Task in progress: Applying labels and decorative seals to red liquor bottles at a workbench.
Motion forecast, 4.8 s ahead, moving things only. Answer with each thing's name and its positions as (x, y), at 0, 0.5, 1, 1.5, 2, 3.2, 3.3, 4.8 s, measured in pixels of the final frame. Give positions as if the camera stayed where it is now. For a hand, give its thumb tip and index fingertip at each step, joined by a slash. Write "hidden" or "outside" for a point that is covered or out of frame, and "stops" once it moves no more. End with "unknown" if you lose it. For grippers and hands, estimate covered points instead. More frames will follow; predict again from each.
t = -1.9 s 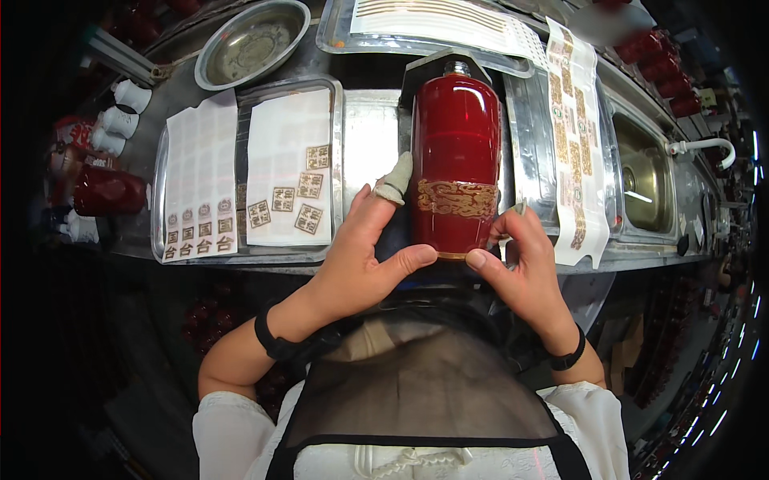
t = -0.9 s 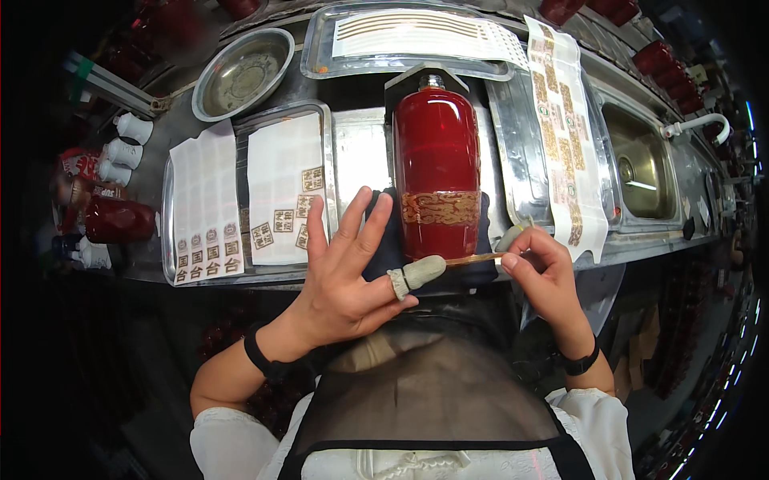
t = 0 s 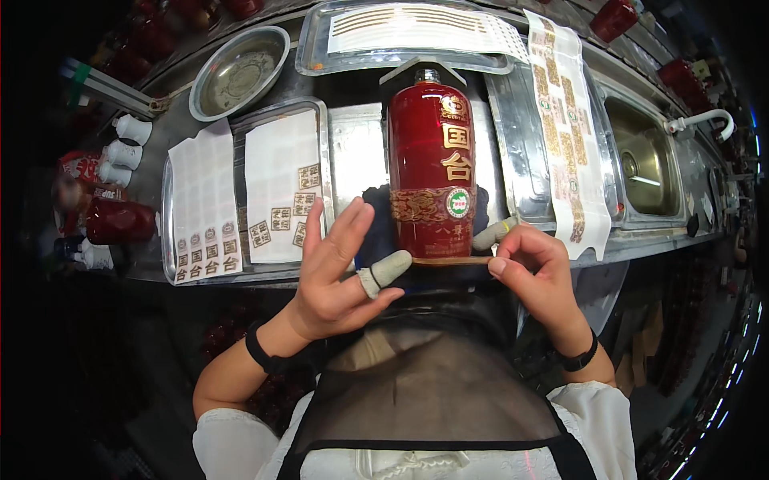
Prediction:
thin gold decal strip: (447, 260) (479, 256) (444, 259) (443, 260) (442, 260) (442, 262) (443, 262) hidden
left hand: (390, 290)/(397, 259) (431, 275)/(449, 259) (395, 283)/(398, 245) (435, 272)/(453, 259) (400, 282)/(402, 240) (394, 281)/(396, 251) (394, 282)/(399, 253) (446, 269)/(462, 253)
right hand: (489, 265)/(501, 268) (487, 261)/(498, 265) (481, 260)/(495, 262) (485, 256)/(495, 259) (481, 263)/(494, 264) (484, 259)/(493, 261) (484, 259)/(492, 261) (481, 255)/(487, 257)

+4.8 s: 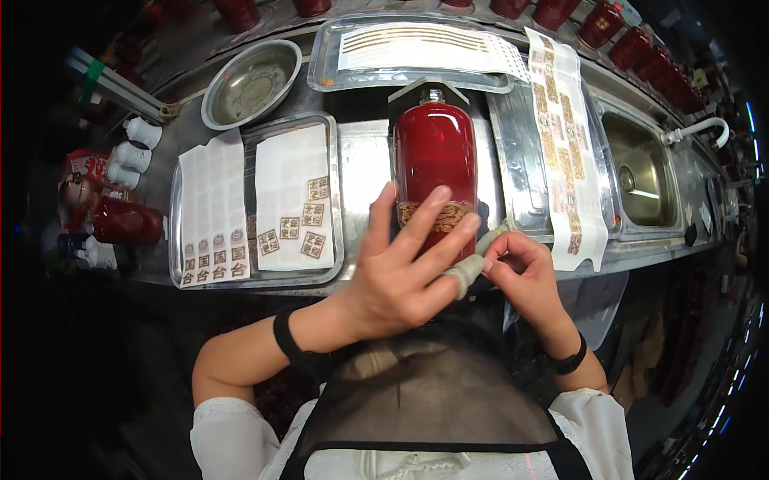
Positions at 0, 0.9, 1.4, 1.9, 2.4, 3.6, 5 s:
thin gold decal strip: hidden (472, 263) (453, 268) (449, 271) (465, 268) (454, 267) (438, 268)
left hand: (448, 276)/(463, 260) (427, 285)/(440, 270) (426, 281)/(431, 240) (401, 289)/(409, 265) (418, 283)/(434, 267) (411, 286)/(428, 269) (409, 290)/(422, 265)
right hand: (481, 263)/(487, 266) (482, 262)/(488, 264) (478, 266)/(487, 268) (488, 277)/(499, 279) (486, 267)/(494, 269) (471, 264)/(482, 267) (449, 266)/(480, 241)

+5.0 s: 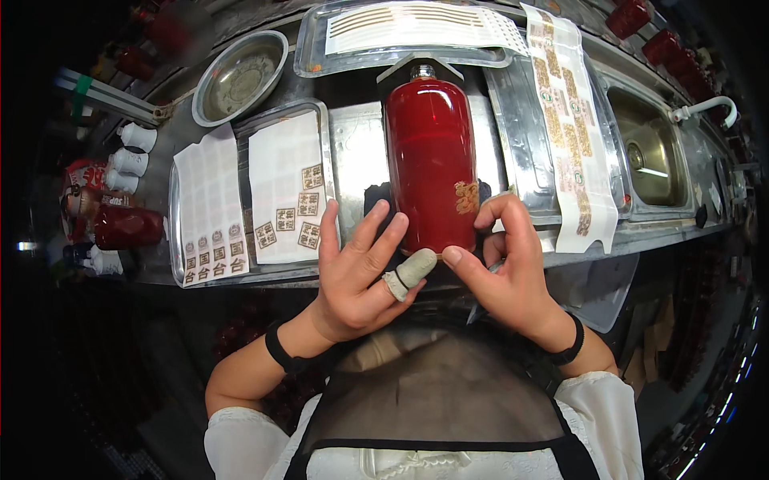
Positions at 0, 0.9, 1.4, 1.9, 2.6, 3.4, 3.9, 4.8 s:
thin gold decal strip: (439, 256) (422, 256) (439, 258) (433, 256) (436, 255) (441, 255) (445, 254) (465, 252)
left hand: (410, 280)/(421, 254) (400, 283)/(396, 244) (404, 282)/(406, 251) (403, 281)/(412, 252) (404, 277)/(417, 252) (435, 271)/(440, 229) (419, 261)/(437, 207) (416, 272)/(418, 198)
right hand: (450, 253)/(483, 226) (440, 256)/(479, 217) (432, 261)/(477, 219) (452, 254)/(479, 217) (449, 255)/(480, 217) (500, 264)/(500, 244) (481, 293)/(466, 276) (456, 293)/(431, 276)

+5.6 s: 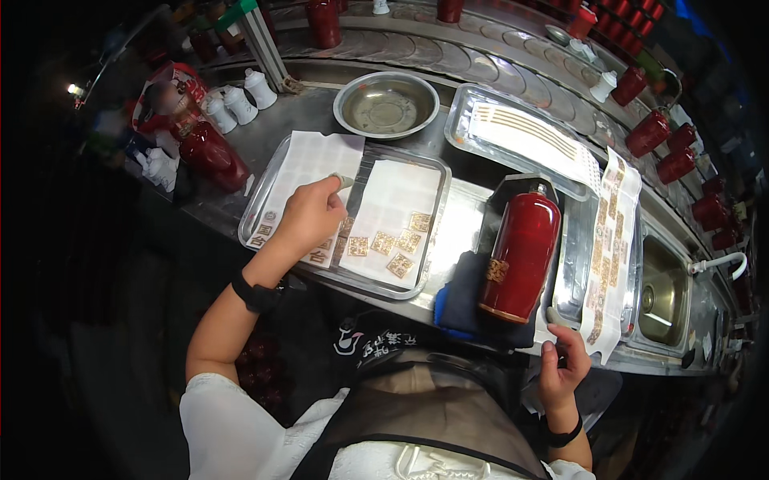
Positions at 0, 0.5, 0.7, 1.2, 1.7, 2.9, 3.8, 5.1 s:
square gold character decal: (419, 222) (419, 222) (419, 222) (409, 208) (400, 192) (490, 232) (526, 241) (529, 243)
left hand: (339, 210)/(344, 191) (344, 219)/(353, 203) (354, 219)/(359, 200) (401, 205)/(381, 166) (388, 191)/(372, 157) (467, 224)/(509, 199) (518, 237)/(502, 209) (517, 228)/(507, 208)
right hand: (548, 343)/(553, 328) (549, 338)/(553, 323) (548, 337)/(551, 322) (550, 336)/(555, 321) (547, 332)/(550, 319) (517, 328)/(517, 294) (537, 248)/(557, 225) (546, 235)/(561, 224)

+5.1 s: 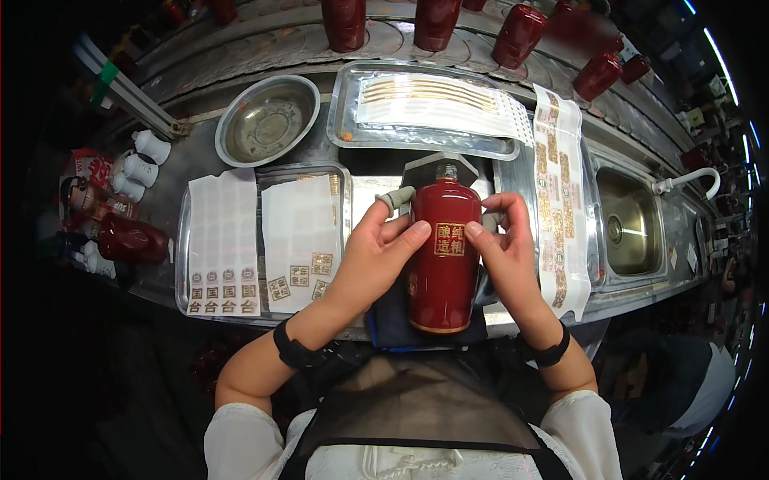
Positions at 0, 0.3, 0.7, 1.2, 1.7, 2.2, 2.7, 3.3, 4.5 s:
left hand: (427, 230)/(415, 203) (434, 241)/(419, 197) (433, 243)/(417, 197) (436, 240)/(418, 195) (433, 242)/(417, 198) (435, 247)/(417, 198) (435, 247)/(417, 197) (430, 247)/(412, 196) (445, 258)/(413, 198)
right hand: (468, 226)/(485, 203) (466, 240)/(486, 203) (468, 239)/(485, 203) (461, 242)/(483, 203) (462, 241)/(486, 202) (461, 243)/(486, 202) (463, 243)/(486, 202) (457, 245)/(482, 206) (488, 249)/(502, 223)

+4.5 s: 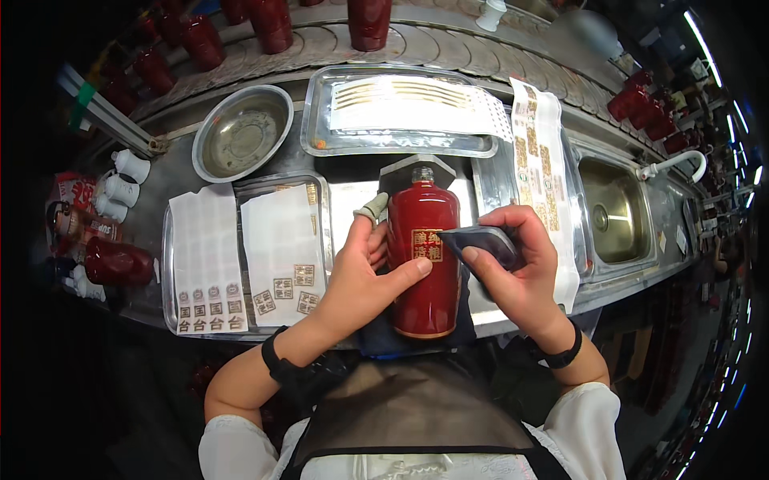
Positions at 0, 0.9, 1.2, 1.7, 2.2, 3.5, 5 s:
red liquor bottle with gold decoration: (424, 258) (426, 259) (423, 259) (421, 257) (422, 260) (421, 256) (243, 369)
square gold character decal: (427, 245) (430, 243) (428, 245) (427, 247) (425, 244) (409, 238) hidden
dark blue squeegee card: (481, 245) (480, 206) (453, 260) (464, 250) (475, 241) (504, 294) hidden
left hand: (427, 263)/(392, 204) (429, 262)/(393, 199) (395, 267)/(389, 199) (387, 234)/(393, 207) (411, 251)/(393, 208) (395, 192)/(401, 185) (241, 368)/(237, 370)
right hand: (471, 252)/(483, 225) (469, 212)/(469, 187) (450, 263)/(445, 238) (427, 257)/(417, 249) (467, 265)/(461, 254) (494, 274)/(494, 269) (453, 311)/(454, 255)

